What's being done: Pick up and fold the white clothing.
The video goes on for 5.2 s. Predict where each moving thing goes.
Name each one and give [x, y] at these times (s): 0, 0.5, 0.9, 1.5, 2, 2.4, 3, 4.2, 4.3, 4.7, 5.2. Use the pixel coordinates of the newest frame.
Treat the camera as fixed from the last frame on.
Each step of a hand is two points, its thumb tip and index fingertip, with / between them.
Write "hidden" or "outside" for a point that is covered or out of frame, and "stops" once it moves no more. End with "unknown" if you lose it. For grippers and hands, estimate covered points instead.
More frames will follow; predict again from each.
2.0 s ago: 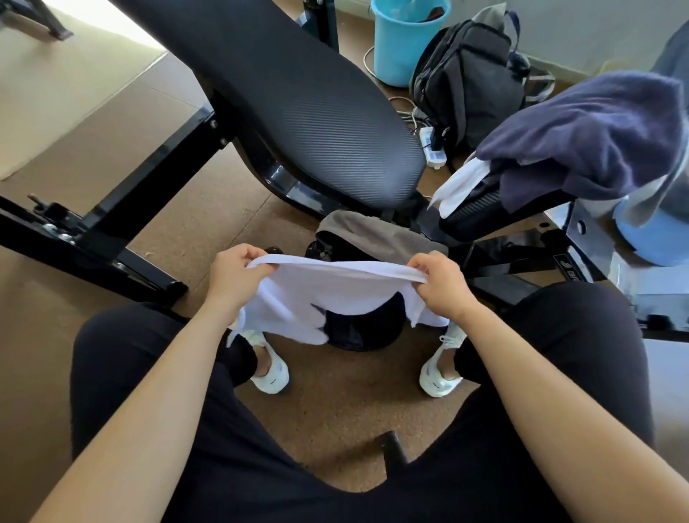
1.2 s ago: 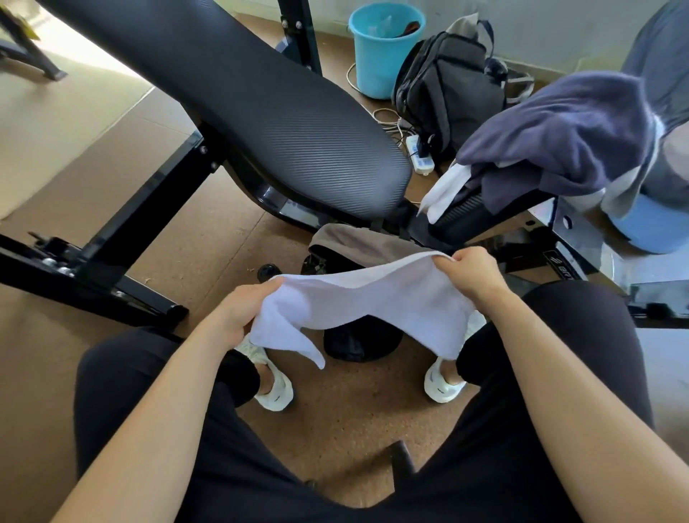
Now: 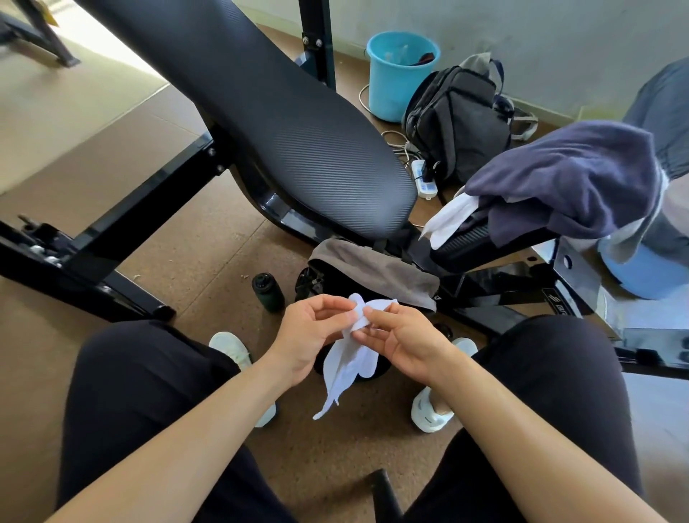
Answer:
white cloth: [349, 356] [347, 351] [346, 358] [378, 328] [397, 322] [396, 302] [360, 327] [353, 343] [356, 345] [369, 360] [368, 328]
left hand: [353, 315]/[354, 307] [346, 310]/[345, 292] [351, 321]/[350, 301] [351, 324]/[365, 307] [351, 353]/[346, 355] [313, 316]/[324, 309] [267, 283]/[273, 297] [352, 314]/[356, 313] [356, 316]/[360, 314] [359, 338]/[359, 314] [327, 349]/[335, 342]
right hand: [362, 313]/[363, 311] [365, 317]/[356, 310] [351, 332]/[357, 332] [393, 306]/[391, 313] [430, 267]/[430, 277] [464, 257]/[465, 275] [431, 286]/[447, 306] [361, 330]/[362, 313] [359, 333]/[355, 291] [380, 318]/[372, 317] [408, 300]/[399, 295]

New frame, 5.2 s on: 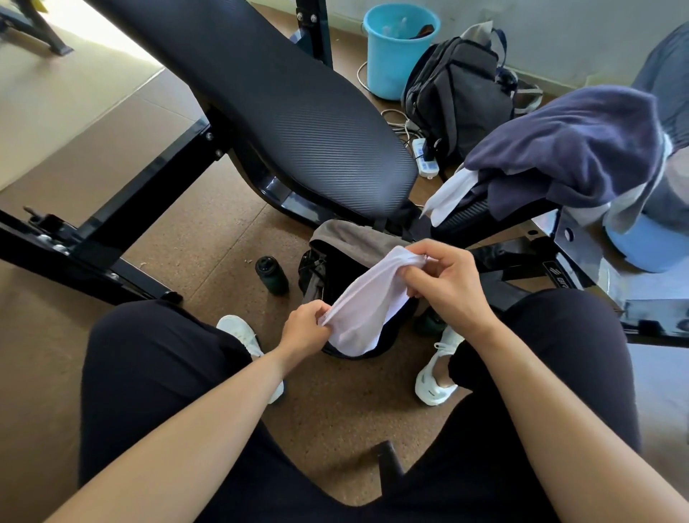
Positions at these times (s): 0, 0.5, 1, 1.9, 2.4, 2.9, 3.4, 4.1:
white cloth: [368, 302] [389, 283] [387, 280] [365, 294] [378, 289] [385, 295] [382, 281] [363, 301]
left hand: [329, 325]/[337, 318] [351, 347]/[344, 334] [350, 332]/[343, 295] [296, 295]/[284, 296] [301, 313]/[295, 316] [311, 262]/[327, 269] [308, 266]/[316, 264] [316, 263]/[314, 283]
right hand: [406, 272]/[396, 266] [426, 255]/[421, 241] [431, 254]/[425, 243] [441, 278]/[445, 278] [452, 238]/[458, 251] [456, 238]/[461, 256] [463, 236]/[471, 254] [409, 250]/[412, 267]

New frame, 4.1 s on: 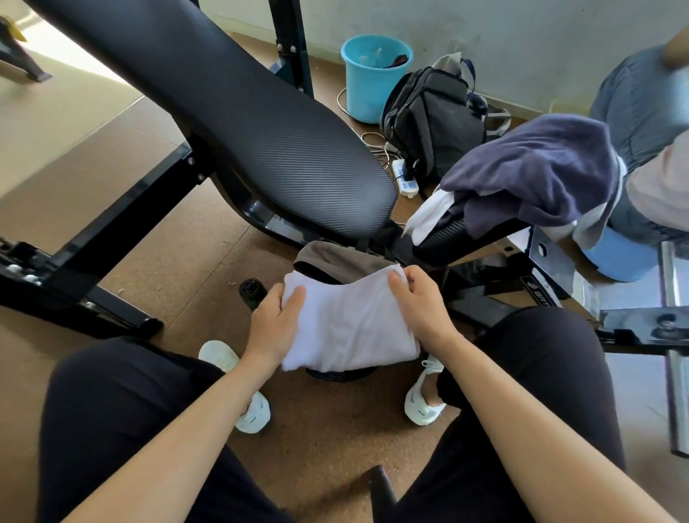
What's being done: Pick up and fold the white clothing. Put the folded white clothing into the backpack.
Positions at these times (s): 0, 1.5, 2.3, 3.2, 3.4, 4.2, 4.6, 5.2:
white cloth: [348, 324] [344, 299] [363, 309] [338, 333] [317, 329] [355, 287] [349, 290] [347, 291]
black backpack with gray flap: [339, 270] [339, 270] [339, 270] [339, 270] [339, 270] [365, 252] [368, 247] [363, 264]
left hand: [300, 287]/[298, 307] [338, 318]/[330, 301] [348, 352]/[360, 302] [342, 348]/[345, 315] [325, 342]/[325, 309] [336, 307]/[358, 295] [349, 310]/[354, 297] [345, 312]/[354, 305]
right hand: [392, 272]/[395, 288] [363, 303]/[357, 259] [368, 280]/[357, 291] [346, 322]/[340, 309] [350, 308]/[349, 300] [378, 214]/[369, 225] [376, 211]/[369, 224] [371, 225]/[368, 232]

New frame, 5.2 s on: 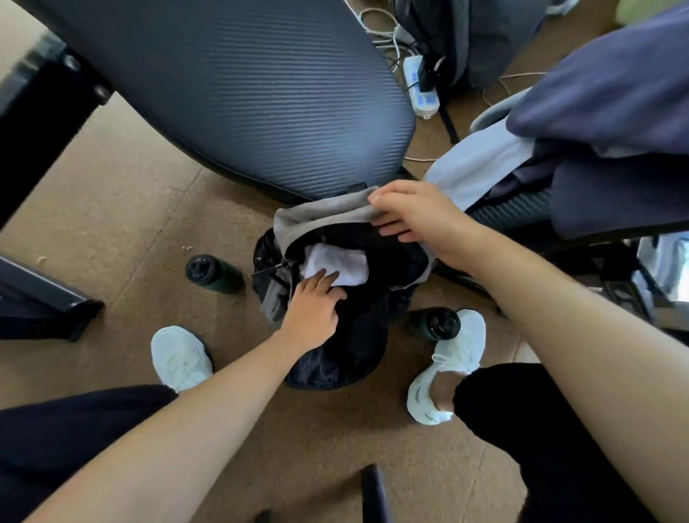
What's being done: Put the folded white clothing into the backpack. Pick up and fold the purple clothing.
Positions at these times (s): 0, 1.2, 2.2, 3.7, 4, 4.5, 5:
purple cloth: [619, 97] [603, 81] [409, 114] [360, 373] [336, 324] [304, 414] [330, 285]
black backpack with gray flap: [355, 297] [328, 416] stops
left hand: [333, 307]/[345, 295] outside [504, 87]/[553, 92] [326, 522]/[333, 489] [319, 493]/[285, 499] [259, 404]/[262, 473] [180, 372]/[183, 388]
right hand: [372, 199]/[366, 207] outside [624, 198]/outside [349, 437]/[359, 485] [411, 397]/[402, 439] [256, 519]/[275, 515] [459, 346]/[450, 364]

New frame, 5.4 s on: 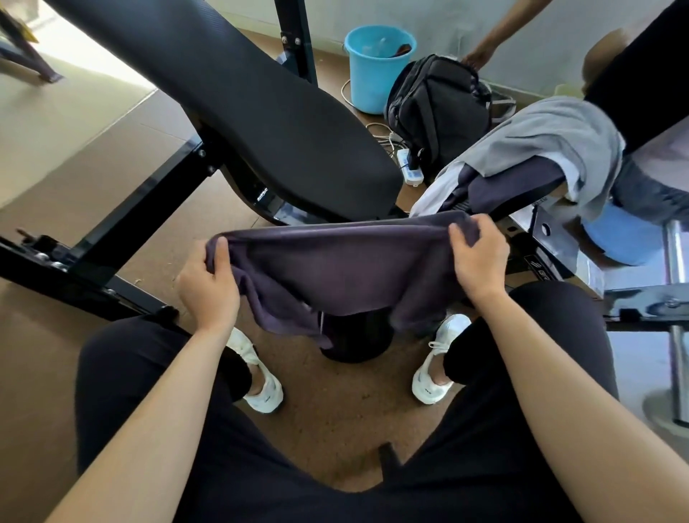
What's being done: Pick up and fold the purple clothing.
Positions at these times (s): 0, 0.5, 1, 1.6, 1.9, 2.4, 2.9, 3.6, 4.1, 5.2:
purple cloth: [342, 272] [334, 314] [353, 321] [342, 341] [336, 331] [341, 319] [364, 290] [378, 282] [378, 293] [347, 280]
left hand: [217, 242]/[222, 263] [297, 269]/[294, 291] [335, 296]/[342, 292] [340, 306]/[340, 300] [327, 287]/[336, 289] [332, 282]/[344, 277] [332, 296]/[340, 286] [343, 327]/[337, 332] [326, 292]/[319, 295] [287, 255]/[283, 266]
right hand: [453, 228]/[461, 239] [418, 273]/[422, 276] [367, 315]/[351, 292] [343, 317]/[345, 295] [348, 312]/[326, 280] [348, 293]/[348, 286] [366, 257]/[369, 254] [399, 226]/[402, 223] [448, 254]/[449, 254] [408, 260]/[411, 261]

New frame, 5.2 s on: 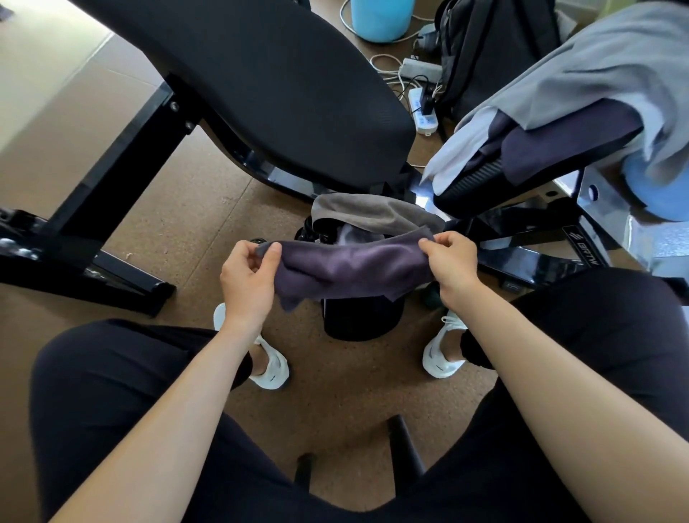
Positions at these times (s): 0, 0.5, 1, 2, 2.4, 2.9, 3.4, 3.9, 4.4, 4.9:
purple cloth: [350, 270] [358, 310] [351, 299] [370, 287] [368, 287] [366, 281] [366, 272] [383, 276] [348, 297] [352, 272]
left hand: [275, 244]/[271, 259] [343, 281]/[335, 289] [355, 302]/[340, 286] [340, 289]/[342, 278] [353, 297]/[353, 289] [360, 315]/[347, 310] [365, 315]/[343, 291] [309, 315]/[314, 319] [251, 296]/[254, 308] [254, 258]/[261, 262]
right hand: [423, 240]/[426, 242] [356, 283]/[361, 278] [361, 288]/[346, 286] [392, 272]/[390, 262] [389, 260]/[391, 254] [386, 253]/[392, 247] [387, 251]/[395, 248] [435, 243]/[437, 232] [411, 262]/[415, 263] [423, 222]/[427, 235]

